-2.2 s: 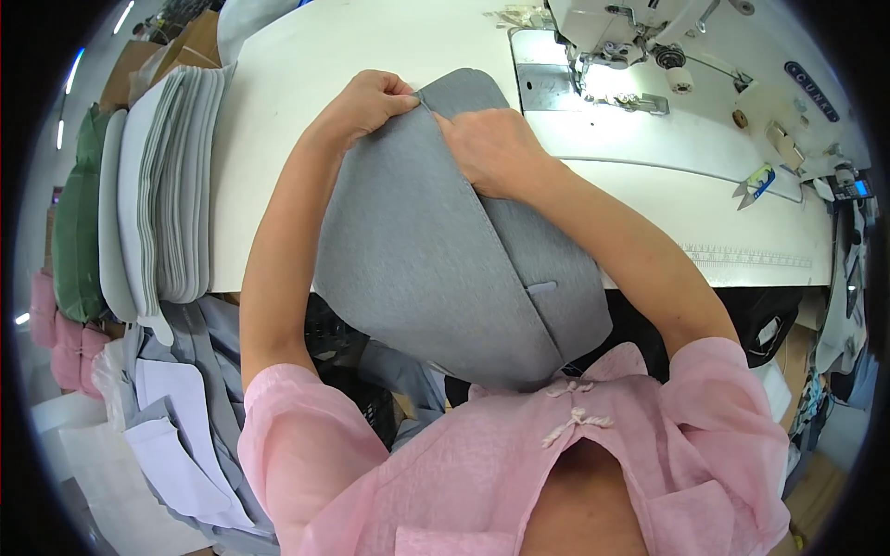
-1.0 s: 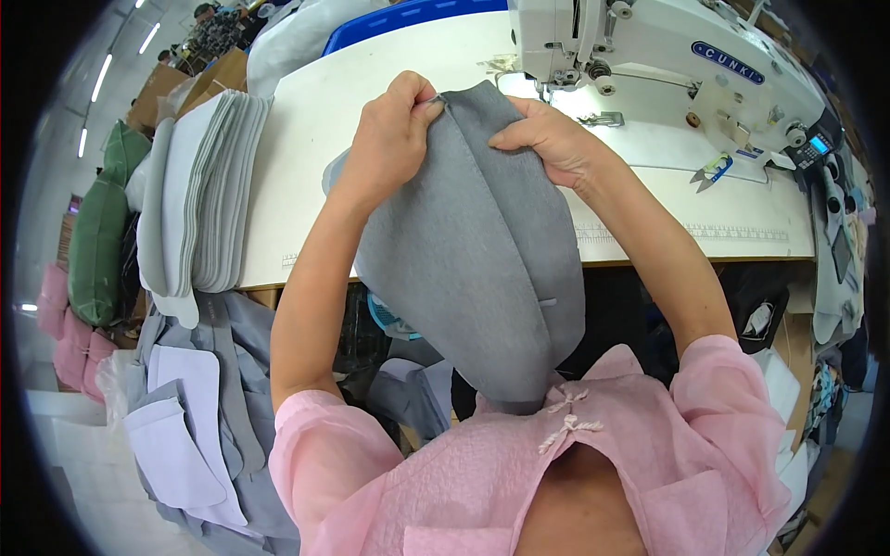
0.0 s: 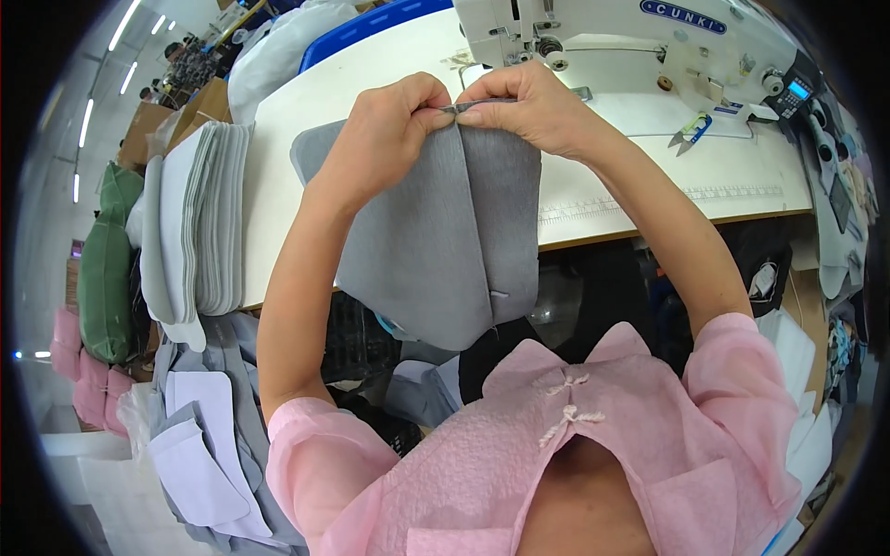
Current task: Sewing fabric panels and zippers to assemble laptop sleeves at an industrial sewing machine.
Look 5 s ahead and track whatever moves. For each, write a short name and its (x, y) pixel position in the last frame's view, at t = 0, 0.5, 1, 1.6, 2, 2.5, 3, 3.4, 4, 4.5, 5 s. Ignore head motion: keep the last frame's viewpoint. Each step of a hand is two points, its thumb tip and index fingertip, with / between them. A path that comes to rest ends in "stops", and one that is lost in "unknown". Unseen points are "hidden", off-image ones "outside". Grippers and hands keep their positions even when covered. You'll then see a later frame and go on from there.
gray sleeve panel with zipper pocket: (438, 229) (452, 239) (457, 241) (432, 228) (431, 227) (398, 167) (396, 132) (402, 125) (393, 121) (387, 186) (398, 125)
light gray padded lining panel: (154, 239) (154, 239) (154, 239) (154, 239) (154, 239) (154, 239) (154, 239) (154, 239) (154, 239) (150, 240) (149, 222)
left hand: (442, 113)/(434, 104) (456, 141)/(452, 135) (437, 171)/(433, 171) (504, 147)/(504, 140) (503, 151)/(506, 139) (496, 150)/(504, 140) (492, 114)/(503, 111) (494, 111)/(507, 108) (381, 147)/(366, 139) (173, 246)/(164, 258) (158, 236)/(160, 232)
right hand: (461, 117)/(457, 112) (474, 142)/(461, 139) (459, 169)/(451, 165) (540, 154)/(527, 151) (548, 161)/(522, 155) (550, 161)/(523, 145) (540, 127)/(524, 118) (539, 128)/(529, 120) (456, 194)/(424, 168) (457, 211)/(409, 185) (452, 136)/(447, 130)

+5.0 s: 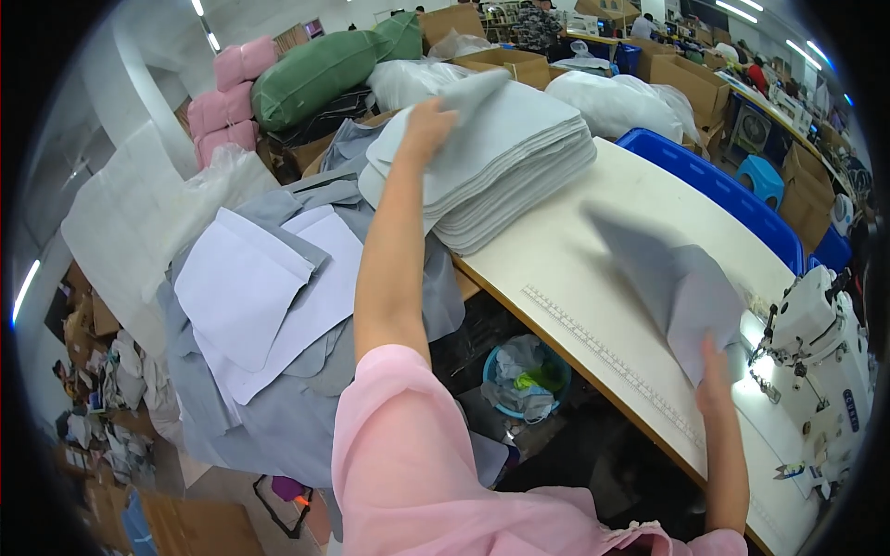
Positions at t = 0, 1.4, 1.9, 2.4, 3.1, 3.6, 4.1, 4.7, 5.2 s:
gray sleeve panel with zipper pocket: (679, 289) (579, 299) (589, 337) (597, 334) (628, 304) (605, 315) (599, 317) (594, 320) (591, 314)
light gray padded lining panel: (462, 104) (657, 305) stops
left hand: (457, 123)/(456, 121) (616, 361)/(625, 335) (522, 183)/(521, 173) (681, 282)/(671, 271) (668, 232)/(654, 236) (669, 234)/(657, 241) (665, 232)/(651, 239) (668, 241)/(650, 246) (666, 240)/(647, 248)
right hand: (701, 339)/(695, 326) (632, 350)/(609, 332) (616, 387)/(600, 361) (618, 386)/(613, 356) (613, 371)/(649, 327) (615, 372)/(632, 349) (610, 370)/(626, 341) (604, 368)/(622, 337) (594, 364)/(615, 322)

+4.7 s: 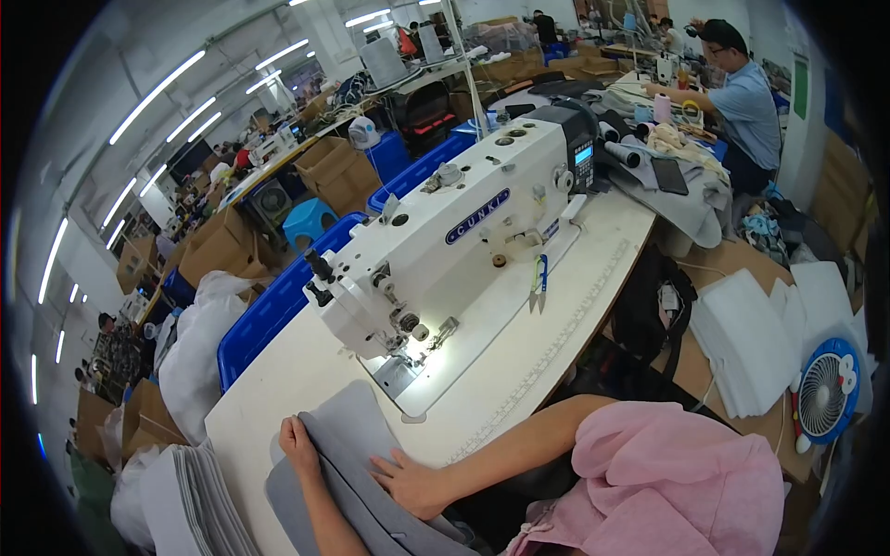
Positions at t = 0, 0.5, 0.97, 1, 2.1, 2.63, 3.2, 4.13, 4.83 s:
gray sleeve panel with zipper pocket: (355, 512) (350, 512) (356, 504) (357, 505) (412, 504) (406, 485) (412, 483) (409, 484) (425, 477)
light gray padded lining panel: (355, 431) (355, 431) (355, 431) (355, 431) (402, 423) hidden hidden hidden hidden
left hand: (294, 416)/(297, 433) (295, 416)/(301, 434) (318, 412)/(317, 429) (318, 413)/(318, 430) (332, 413)/(335, 422) (373, 381)/(366, 382) (381, 379)/(374, 383) (380, 380)/(372, 381) (395, 365)/(388, 362)
right hand: (400, 512)/(374, 486) (396, 519)/(359, 492) (404, 513)/(371, 491) (406, 513)/(372, 491) (421, 476)/(405, 457) (430, 449)/(411, 472) (433, 469)/(416, 488) (463, 452)/(450, 443) (482, 433)/(465, 428)

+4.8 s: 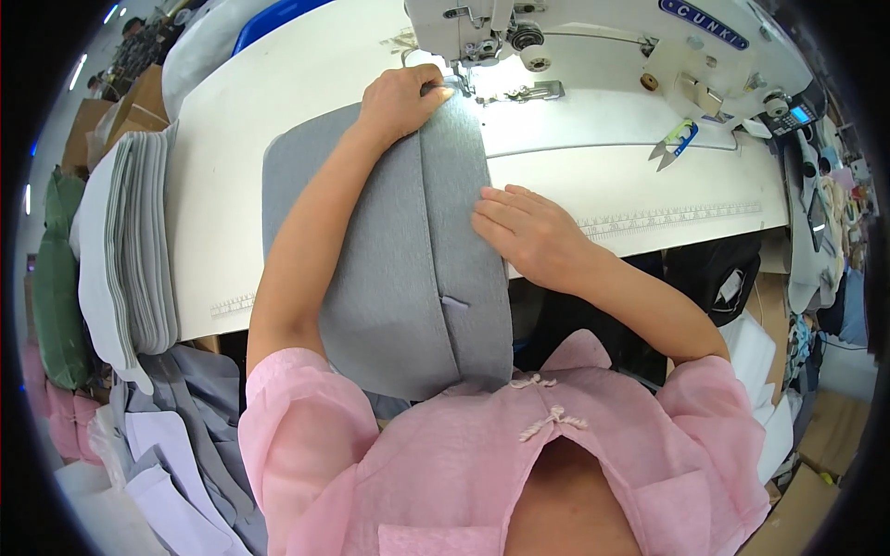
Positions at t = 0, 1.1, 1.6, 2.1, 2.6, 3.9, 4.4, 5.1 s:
gray sleeve panel with zipper pocket: (392, 243) (421, 247) (405, 253) (413, 257) (420, 266) (418, 272) (391, 235) (379, 172)
light gray padded lining panel: hidden (517, 240) hidden hidden hidden hidden hidden (490, 215)
left hand: (445, 90)/(438, 83) (479, 259)/(464, 160) (467, 366)/(494, 329) (464, 356)/(500, 329) (468, 355)/(503, 334) (489, 362)/(503, 343) (486, 214)/(469, 164) (472, 237)/(482, 215)
right hand: (495, 236)/(481, 216) (524, 249)/(508, 200) (517, 302)/(528, 263) (508, 314)/(497, 312) (520, 320)/(504, 318) (533, 352)/(527, 340) (532, 331)/(519, 318) (513, 206)/(503, 198)

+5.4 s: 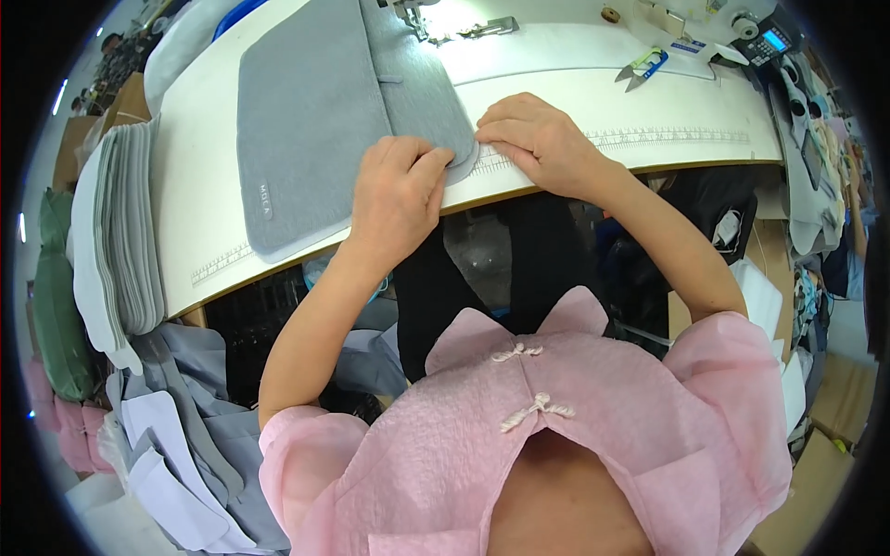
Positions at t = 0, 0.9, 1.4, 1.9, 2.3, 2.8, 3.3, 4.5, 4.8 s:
gray sleeve panel with zipper pocket: (345, 118) (348, 123) (342, 116) (309, 68) (308, 55) (297, 66) (313, 140) (302, 136) (296, 134)
light gray padded lining panel: (464, 164) (286, 253) (285, 252) (277, 172) (284, 157) (346, 186) (414, 220) (398, 223) (391, 223)
left hand: (436, 171)/(445, 156) (432, 188)/(454, 164) (420, 185)/(448, 163) (408, 109)/(420, 96) (414, 71)/(419, 64) (405, 69)/(415, 56) (430, 73)/(420, 56) (406, 93)/(399, 69) (391, 81)/(401, 66)
right hand: (496, 143)/(482, 131) (500, 152)/(479, 140) (505, 155)/(479, 151) (460, 89)/(444, 88) (453, 61)/(440, 60) (449, 59)/(441, 57) (449, 55)/(444, 54) (426, 162)/(414, 83) (427, 164)/(412, 101)

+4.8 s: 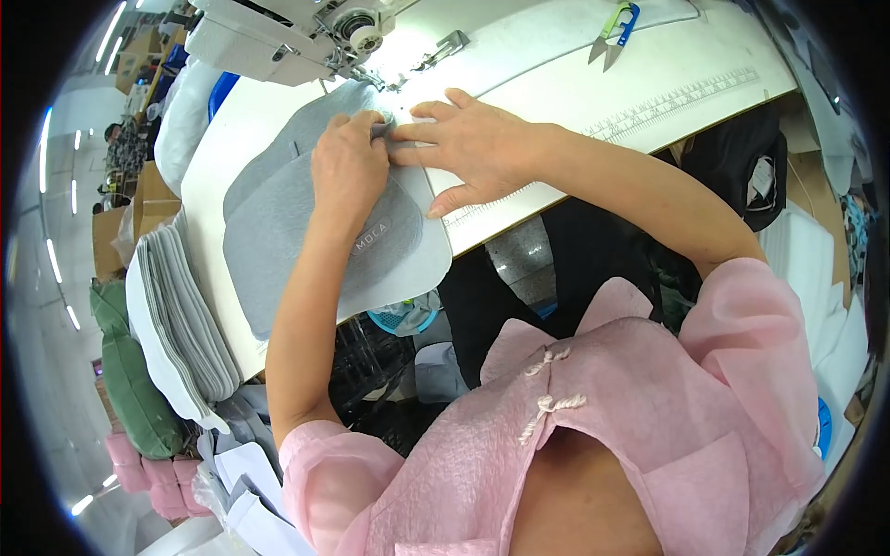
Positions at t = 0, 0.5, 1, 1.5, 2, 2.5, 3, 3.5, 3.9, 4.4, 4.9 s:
gray sleeve panel with zipper pocket: (303, 215) (305, 216) (319, 207) (328, 224) (331, 204) (333, 209) stops
light gray padded lining panel: (414, 271) (421, 271) (438, 273) (475, 259) (487, 211) (466, 203) (453, 212) (440, 207) (447, 214) (459, 215) (456, 213)
left hand: (372, 135)/(377, 115) (378, 132)/(387, 112) (412, 135)/(397, 134) (423, 143)/(403, 114) (416, 108)/(397, 93) (443, 206)/(424, 172) (428, 227)/(429, 206) (403, 215)/(408, 206) (419, 220)/(419, 210) (434, 222)/(436, 210) (431, 226)/(434, 209)
right hand: (432, 206)/(399, 147) (438, 211)/(404, 162) (444, 187)/(418, 155) (458, 150)/(438, 127) (441, 117)/(425, 97) (494, 187)/(474, 172) (493, 190)/(468, 177) (485, 189)/(465, 176) (485, 190)/(465, 177) (489, 191)/(471, 180) (490, 190)/(472, 179)

